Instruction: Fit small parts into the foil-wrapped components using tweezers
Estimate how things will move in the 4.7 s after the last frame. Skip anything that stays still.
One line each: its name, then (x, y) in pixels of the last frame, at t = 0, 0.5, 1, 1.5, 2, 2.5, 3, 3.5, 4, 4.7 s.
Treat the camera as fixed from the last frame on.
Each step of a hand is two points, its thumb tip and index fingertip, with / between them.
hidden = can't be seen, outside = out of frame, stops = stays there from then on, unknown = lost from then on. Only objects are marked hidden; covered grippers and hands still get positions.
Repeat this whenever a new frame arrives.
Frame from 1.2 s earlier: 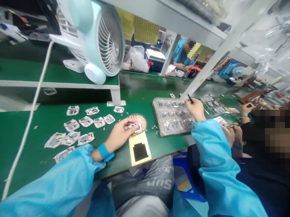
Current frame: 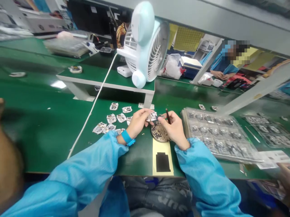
white foil-wrapped component: (152, 116) (152, 117) (157, 119) (158, 118) stops
left hand: (153, 111)/(154, 112) (153, 111)/(155, 113) (154, 115)/(158, 113) (159, 122)/(159, 112) stops

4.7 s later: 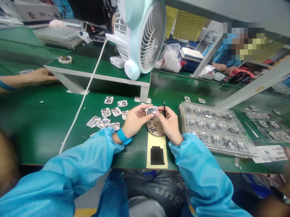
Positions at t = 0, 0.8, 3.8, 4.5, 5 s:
black tweezers: (164, 110) (164, 111) hidden (167, 112) (161, 115)
white foil-wrapped component: (151, 110) (152, 111) (171, 110) (153, 114) (148, 115)
left hand: (155, 116)/(153, 106) (153, 114)/(154, 106) (156, 115)/(155, 110) (151, 114)/(154, 110) (151, 114)/(154, 111)

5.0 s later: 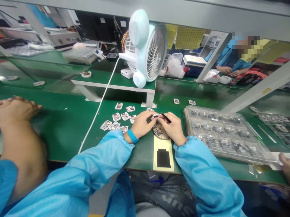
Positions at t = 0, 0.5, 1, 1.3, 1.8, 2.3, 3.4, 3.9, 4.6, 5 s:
black tweezers: (166, 118) (167, 117) (165, 118) (164, 118) (165, 117) (173, 119) (181, 144) (184, 145) (181, 143) (183, 144)
white foil-wrapped component: (154, 117) (155, 117) (153, 119) (147, 114) (134, 100) (125, 102) stops
white foil-wrapped component: (150, 110) (150, 110) (150, 110) (150, 110) (150, 110) (149, 112) (158, 139) (158, 144) stops
left hand: (156, 118)/(159, 115) (156, 117)/(158, 114) (156, 118)/(158, 115) (151, 113)/(152, 110) (132, 98)/(129, 97) (155, 115)/(149, 109) (167, 139)/(169, 135) (165, 144)/(168, 141) (168, 145)/(166, 139) (166, 144)/(167, 140)
right hand: (159, 118)/(158, 117) (160, 117)/(160, 117) (159, 118)/(158, 118) (161, 118)/(160, 118) (161, 119)/(161, 120) (172, 111)/(167, 121) (176, 146)/(176, 145) (176, 147)/(180, 146) (173, 146)/(176, 144) (176, 147)/(180, 145)

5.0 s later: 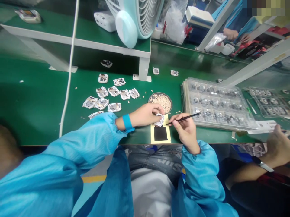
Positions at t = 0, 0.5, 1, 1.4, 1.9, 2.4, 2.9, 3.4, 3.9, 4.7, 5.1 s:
black tweezers: (182, 119) (180, 119) (186, 125) (185, 126) (182, 127) (189, 126) (186, 123) (192, 126) (209, 138) (244, 115) (197, 85)
white foil-wrapped component: (159, 120) (159, 120) (158, 121) (158, 120) (160, 120) (163, 117) (165, 117) (171, 110) (186, 116) (197, 121) (197, 107)
left hand: (163, 120)/(164, 116) (162, 120)/(164, 117) (162, 120)/(164, 117) (162, 120)/(164, 117) (165, 118)/(165, 115) (167, 113)/(169, 111) (167, 115)/(169, 112) (164, 115)/(168, 105) (168, 113)/(162, 108) (169, 109)/(164, 107) (168, 100)/(162, 100)
right hand: (174, 122)/(178, 120) (171, 122)/(174, 119) (174, 125)/(179, 124) (173, 125)/(176, 124) (173, 125)/(175, 125) (177, 125)/(182, 124) (176, 123)/(180, 122) (187, 125)/(187, 124) (221, 129)/(201, 132) (235, 118)/(238, 118) (188, 87)/(191, 87)

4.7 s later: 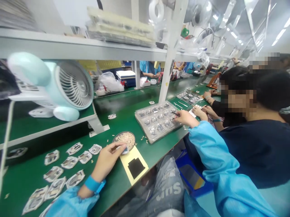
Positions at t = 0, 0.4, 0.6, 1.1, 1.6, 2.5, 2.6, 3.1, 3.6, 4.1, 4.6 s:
black tweezers: (177, 115) (136, 118) (118, 117) (119, 132) (120, 132) (122, 129) (123, 128) (121, 131) (121, 131) (119, 135) (119, 136)
white foil-wrapped component: (124, 149) (114, 147) (113, 140) (97, 134) (103, 135) (106, 134) (106, 134) (106, 135) (105, 135) (102, 137) (102, 138)
small dark circuit board: hidden (130, 121) (108, 120) (107, 137) (109, 138) (110, 137) (110, 137) (110, 137) hidden hidden hidden
left hand: (128, 144)/(126, 144) (121, 140)/(120, 141) (116, 136)/(114, 139) (101, 135)/(106, 133) (102, 137)/(108, 134) (112, 140)/(108, 132) (112, 140)/(109, 132) (111, 139)/(110, 133) (108, 139)/(110, 136) stops
right hand: (175, 119)/(176, 118) (131, 123)/(134, 121) (110, 125)/(111, 125) (109, 138)/(114, 140) (110, 138)/(116, 140) (112, 135)/(118, 136) (112, 136)/(118, 132) (111, 139)/(113, 137) (112, 138)/(112, 135) (114, 139)/(111, 137) (114, 139)/(111, 139)

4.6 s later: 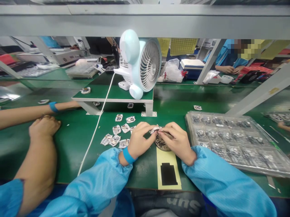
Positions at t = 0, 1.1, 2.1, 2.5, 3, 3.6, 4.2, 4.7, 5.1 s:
black tweezers: (167, 133) (173, 131) (185, 153) (186, 152) (185, 153) (191, 157) (184, 153) (184, 153) (186, 158)
white foil-wrapped component: (155, 130) hidden (116, 116) stops
white foil-wrapped component: (130, 105) hidden (161, 156) (157, 153) (159, 160) (156, 155) stops
right hand: (161, 133)/(159, 130) (168, 131)/(167, 138) (179, 157)/(179, 157) (178, 157)/(178, 156) (176, 158)/(178, 155) (176, 160)/(180, 158) (174, 157)/(177, 155) (175, 158)/(178, 156) (174, 159)/(178, 158)

